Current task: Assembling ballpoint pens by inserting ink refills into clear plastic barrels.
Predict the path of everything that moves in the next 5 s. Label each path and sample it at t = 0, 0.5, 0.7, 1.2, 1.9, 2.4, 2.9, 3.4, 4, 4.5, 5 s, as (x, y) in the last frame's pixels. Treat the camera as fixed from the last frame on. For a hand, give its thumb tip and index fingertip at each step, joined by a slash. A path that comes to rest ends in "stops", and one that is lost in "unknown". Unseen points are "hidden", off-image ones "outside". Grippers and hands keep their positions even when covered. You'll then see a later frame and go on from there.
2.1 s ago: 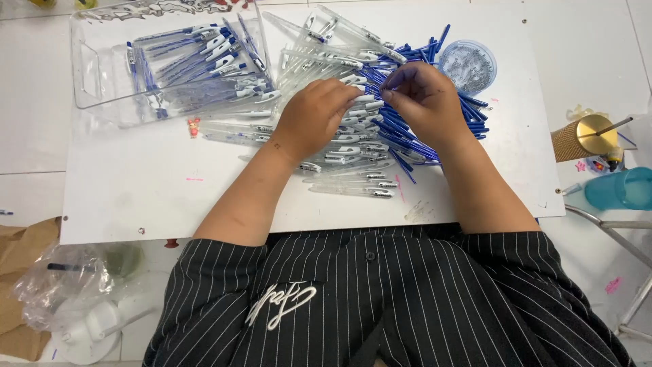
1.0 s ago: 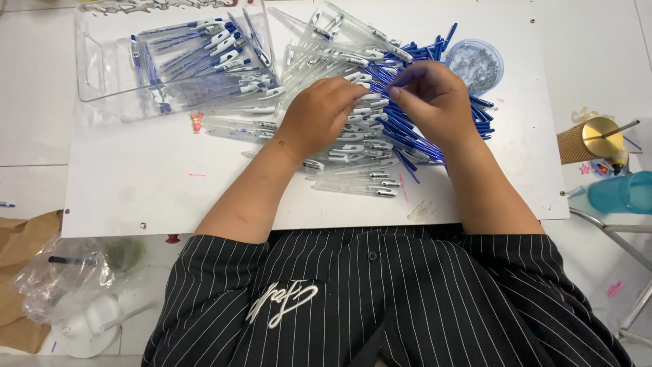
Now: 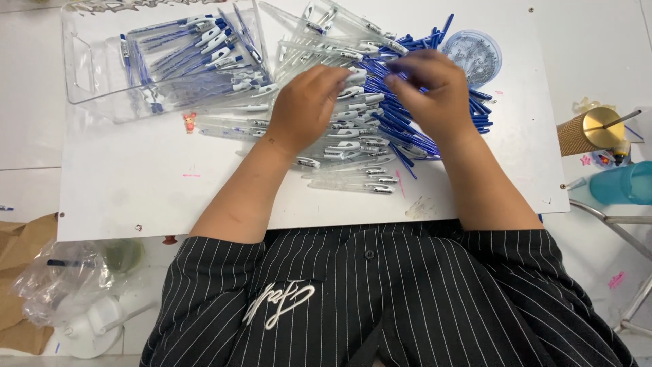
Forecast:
blue ink refill: hidden hidden (392, 67) (416, 47) (402, 67) (412, 64) hidden hidden hidden hidden hidden
left hand: (339, 85)/(349, 74) (325, 85)/(339, 68) (331, 79)/(341, 70) (331, 79)/(341, 71) (338, 89)/(351, 76) (337, 87)/(349, 75) (340, 85)/(346, 69) (343, 89)/(350, 77) stops
right hand: (388, 79)/(388, 66) (399, 94)/(401, 86) (411, 76)/(407, 65) (464, 43)/(459, 39) (448, 48)/(445, 46) (463, 44)/(459, 43) (429, 71)/(433, 56) (427, 87)/(427, 79) (401, 89)/(397, 73) (404, 88)/(400, 72) (415, 84)/(410, 70)

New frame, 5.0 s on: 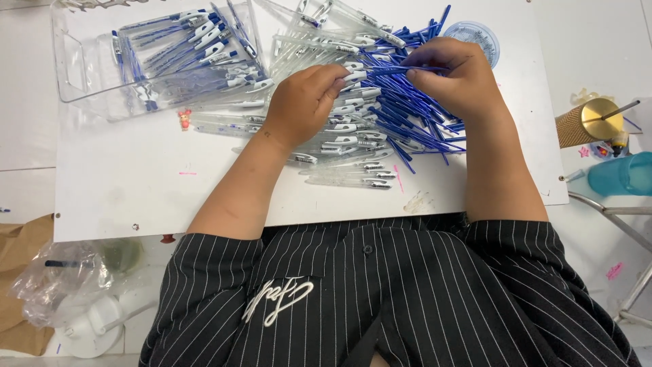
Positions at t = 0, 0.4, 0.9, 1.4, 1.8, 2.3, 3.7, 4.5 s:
blue pen plunger: (389, 70) (386, 75) (387, 76) (372, 70) (374, 72) (373, 85) hidden hidden
left hand: (341, 83)/(346, 73) (342, 86)/(348, 75) (343, 87)/(349, 77) (350, 92)/(354, 82) (342, 82)/(347, 72) (348, 92)/(346, 86) (317, 85)/(318, 71) (318, 86)/(322, 84)
right hand: (413, 77)/(407, 63) (407, 77)/(402, 63) (408, 78)/(402, 65) (382, 76)/(374, 65) (398, 73)/(402, 52) (378, 89)/(378, 85) (473, 41)/(477, 33) (465, 40)/(468, 37)

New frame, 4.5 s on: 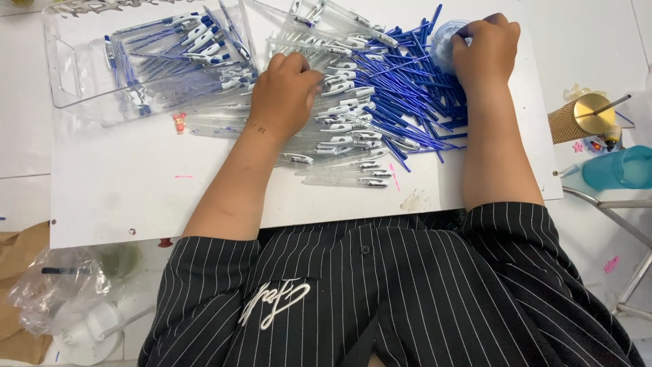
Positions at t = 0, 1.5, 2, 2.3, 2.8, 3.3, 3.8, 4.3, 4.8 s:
clear pen barrel with white clip: (324, 81) (340, 71) (343, 74) (331, 63) (336, 72) (337, 77) (339, 72) (330, 62) (332, 65)
left hand: (313, 86)/(317, 84) (326, 82)/(340, 69) (329, 86)/(343, 72) (317, 76)/(329, 62) (313, 88)/(335, 69) (317, 87)/(337, 71) (326, 83)/(342, 66) (324, 73)/(333, 55) (325, 78)/(333, 60)
right hand: (459, 36)/(462, 33) (384, 65)/(381, 62) (373, 73)/(373, 62) (393, 73)/(386, 67) (390, 58)/(379, 60) (375, 68)/(375, 64) (451, 25)/outside (408, 83)/(406, 69) (409, 77)/(411, 49)

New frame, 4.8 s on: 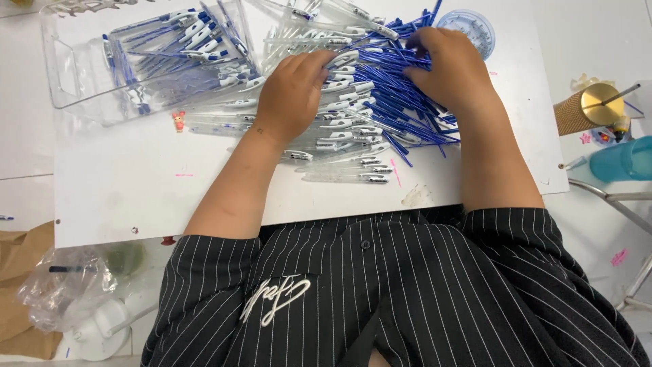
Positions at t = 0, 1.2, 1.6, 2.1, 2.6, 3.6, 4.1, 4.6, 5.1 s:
clear pen barrel with white clip: (331, 61) (336, 67) (340, 76) (339, 76) (342, 80) hidden hidden hidden hidden
blue pen plunger: hidden (373, 58) (371, 72) (369, 72) hidden hidden hidden hidden hidden
clear pen barrel with white clip: hidden hidden hidden hidden hidden hidden hidden (311, 82) (321, 70)
left hand: (324, 74)/(332, 56) (326, 77)/(339, 58) (333, 84)/(343, 67) (338, 87)/(344, 55) (339, 87)/(349, 63) (299, 80)/(304, 72) (288, 80)/(296, 71) (297, 81)/(299, 76) (312, 76)/(321, 65)
right hand: (409, 72)/(412, 44) (387, 67)/(385, 52) (376, 76)/(374, 69) (372, 69)/(361, 56) (373, 62)/(383, 90) (455, 35)/(460, 28) (450, 41)/(454, 34) (450, 34)/(460, 31) (406, 55)/(399, 45)

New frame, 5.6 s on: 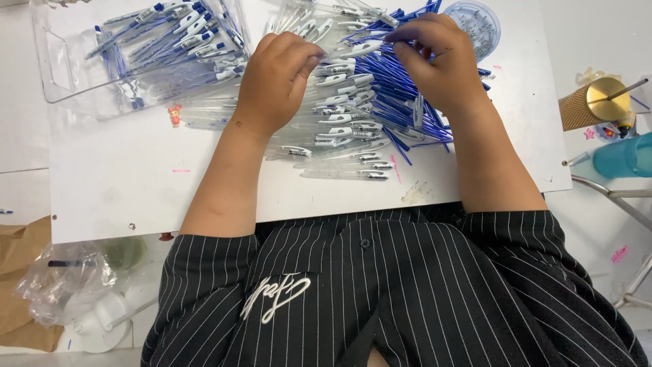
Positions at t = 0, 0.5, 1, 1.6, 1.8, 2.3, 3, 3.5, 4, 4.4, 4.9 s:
clear pen barrel with white clip: (332, 55) (336, 59) (343, 74) (311, 31) (322, 34) (337, 51) (334, 48) (329, 46) (335, 51) (336, 57) (335, 60)
blue ink refill: hidden hidden hidden hidden (399, 32) (451, 17) (336, 48) (331, 46) (334, 52) (334, 58) (330, 62)
blue pen plunger: hidden hidden hidden hidden hidden hidden hidden hidden (395, 37) (390, 46) (387, 47)
left hand: (316, 58)/(321, 56) (318, 63)/(322, 60) (330, 78)/(335, 74) (310, 48)/(303, 36) (310, 50)/(319, 43) (323, 63)/(335, 60) (322, 60)/(329, 59) (319, 58)/(320, 53) (323, 61)/(327, 55) (323, 66)/(329, 58) (327, 69)/(331, 59)
right hand: (398, 47)/(389, 41) (393, 55)/(385, 47) (395, 56)/(388, 39) (396, 80)/(398, 70) (410, 51)/(403, 23) (472, 7)/(450, 16) (390, 101)/(388, 85) (395, 94)/(391, 83) (414, 39)/(411, 29) (405, 47)/(399, 40) (393, 52)/(391, 29)

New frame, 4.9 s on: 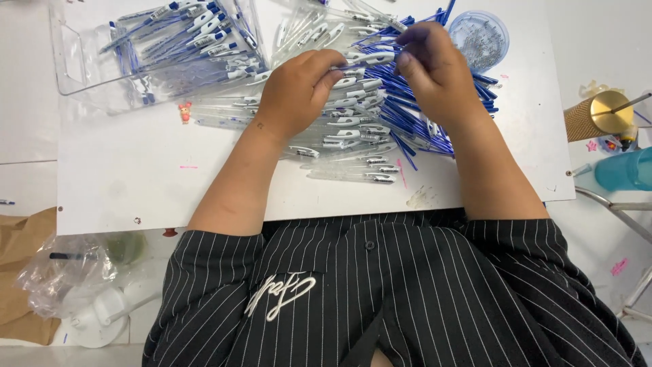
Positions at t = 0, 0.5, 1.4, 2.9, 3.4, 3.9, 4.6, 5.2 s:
clear pen barrel with white clip: (345, 64) (350, 70) hidden (133, 31) stops
clear pen barrel with white clip: hidden hidden hidden hidden (331, 69) (335, 67) (350, 71) (350, 74)
left hand: (337, 73)/(343, 64) (345, 80)/(341, 75) (199, 13)/outside (331, 81)/(330, 69) (330, 75)/(328, 66) (331, 74)/(329, 63) (341, 81)/(351, 66) (340, 83)/(349, 66)
right hand: (403, 58)/(402, 36) (403, 48)/(400, 59) (462, 14)/(459, 8) (464, 38)/(471, 32) (462, 40)/(470, 36) (480, 25)/(485, 14) (382, 67)/(386, 55) (374, 80)/(378, 72)

